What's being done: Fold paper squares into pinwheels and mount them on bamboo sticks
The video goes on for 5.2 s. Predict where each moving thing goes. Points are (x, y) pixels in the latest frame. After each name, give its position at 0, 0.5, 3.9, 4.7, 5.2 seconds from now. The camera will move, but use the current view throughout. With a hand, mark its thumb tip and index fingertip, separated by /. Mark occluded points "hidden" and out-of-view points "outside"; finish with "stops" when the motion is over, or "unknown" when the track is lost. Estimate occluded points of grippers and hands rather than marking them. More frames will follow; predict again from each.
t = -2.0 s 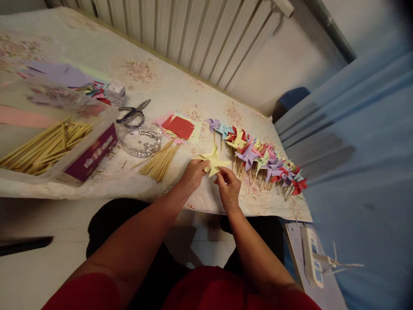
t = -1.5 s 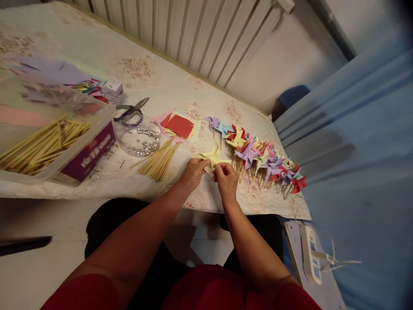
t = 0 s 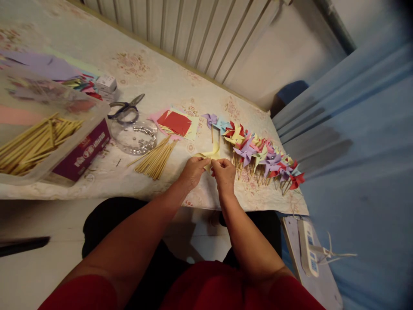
pale yellow paper pinwheel: (212, 156) (211, 155) (199, 156) (200, 151) (203, 150)
left hand: (213, 160)/(211, 161) (212, 160)/(211, 163) (200, 153)/(200, 156) (200, 154)/(197, 156) (204, 151)/(201, 153)
right hand: (213, 160)/(214, 166) (212, 160)/(213, 166) (173, 121)/(165, 124) (210, 175)/(206, 177) (215, 175)/(208, 174)

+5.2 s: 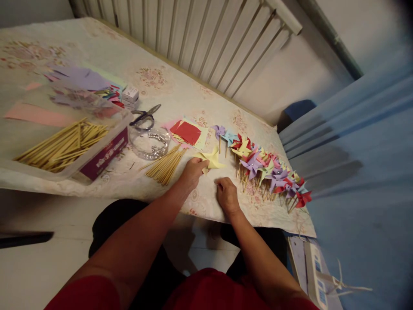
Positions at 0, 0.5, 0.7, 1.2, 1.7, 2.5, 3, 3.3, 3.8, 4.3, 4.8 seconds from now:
right hand: (221, 186)/(214, 184) (223, 185)/(219, 187) (222, 185)/(220, 187) (220, 184)/(219, 184) (233, 173)/(231, 174) (218, 165)/(216, 169) stops

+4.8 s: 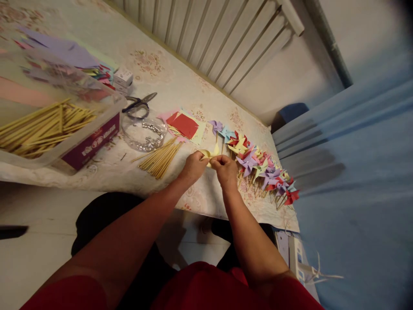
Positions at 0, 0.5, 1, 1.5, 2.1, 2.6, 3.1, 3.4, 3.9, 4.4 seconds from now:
left hand: (208, 159)/(206, 161) (207, 159)/(207, 160) (205, 158)/(207, 159) (205, 157)/(206, 158) (203, 156)/(205, 158) stops

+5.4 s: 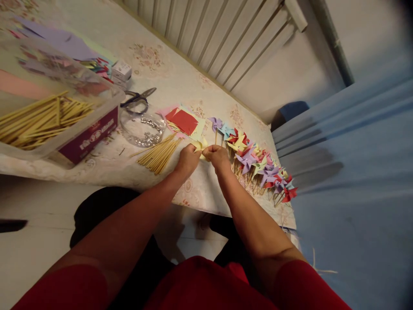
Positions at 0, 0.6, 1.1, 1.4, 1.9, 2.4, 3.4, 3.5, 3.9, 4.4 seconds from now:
pale yellow paper pinwheel: (202, 148) (203, 148) (206, 148) (206, 149) (207, 151) (208, 151) (210, 153) (210, 153) (212, 158) (216, 165)
left hand: (200, 151)/(199, 153) (201, 151)/(199, 152) (203, 152)/(202, 152) (205, 152)/(203, 152) (206, 154)/(206, 154) (207, 156)/(206, 155) (213, 155)/(210, 156) (212, 155)/(209, 156) (211, 159)/(209, 159) (195, 163)/(193, 167)
right hand: (204, 151)/(204, 153) (205, 151)/(206, 153) (205, 151)/(209, 153) (206, 152)/(207, 152) (206, 154)/(206, 153) (207, 155)/(207, 152) (209, 155)/(207, 155) (209, 156)/(207, 155) (209, 161)/(208, 159) (221, 174)/(218, 175)

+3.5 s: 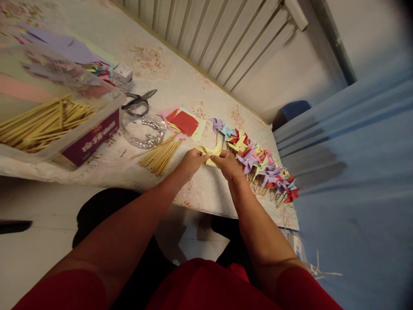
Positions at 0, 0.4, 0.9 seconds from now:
pale yellow paper pinwheel: (211, 153) (212, 158) (217, 165)
left hand: (212, 156)/(210, 157) (212, 159)/(210, 160) (196, 164)/(194, 168)
right hand: (209, 156)/(208, 156) (210, 161)/(209, 159) (222, 174)/(219, 175)

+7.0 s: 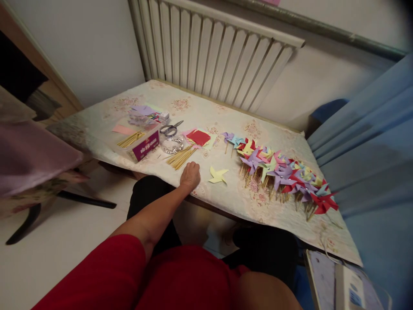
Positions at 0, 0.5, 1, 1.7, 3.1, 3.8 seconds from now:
left hand: (196, 171)/(198, 171) (196, 171)/(198, 171) (197, 172)/(199, 173) (162, 158)/(163, 160) (171, 160)/(171, 161) (177, 164)/(176, 165)

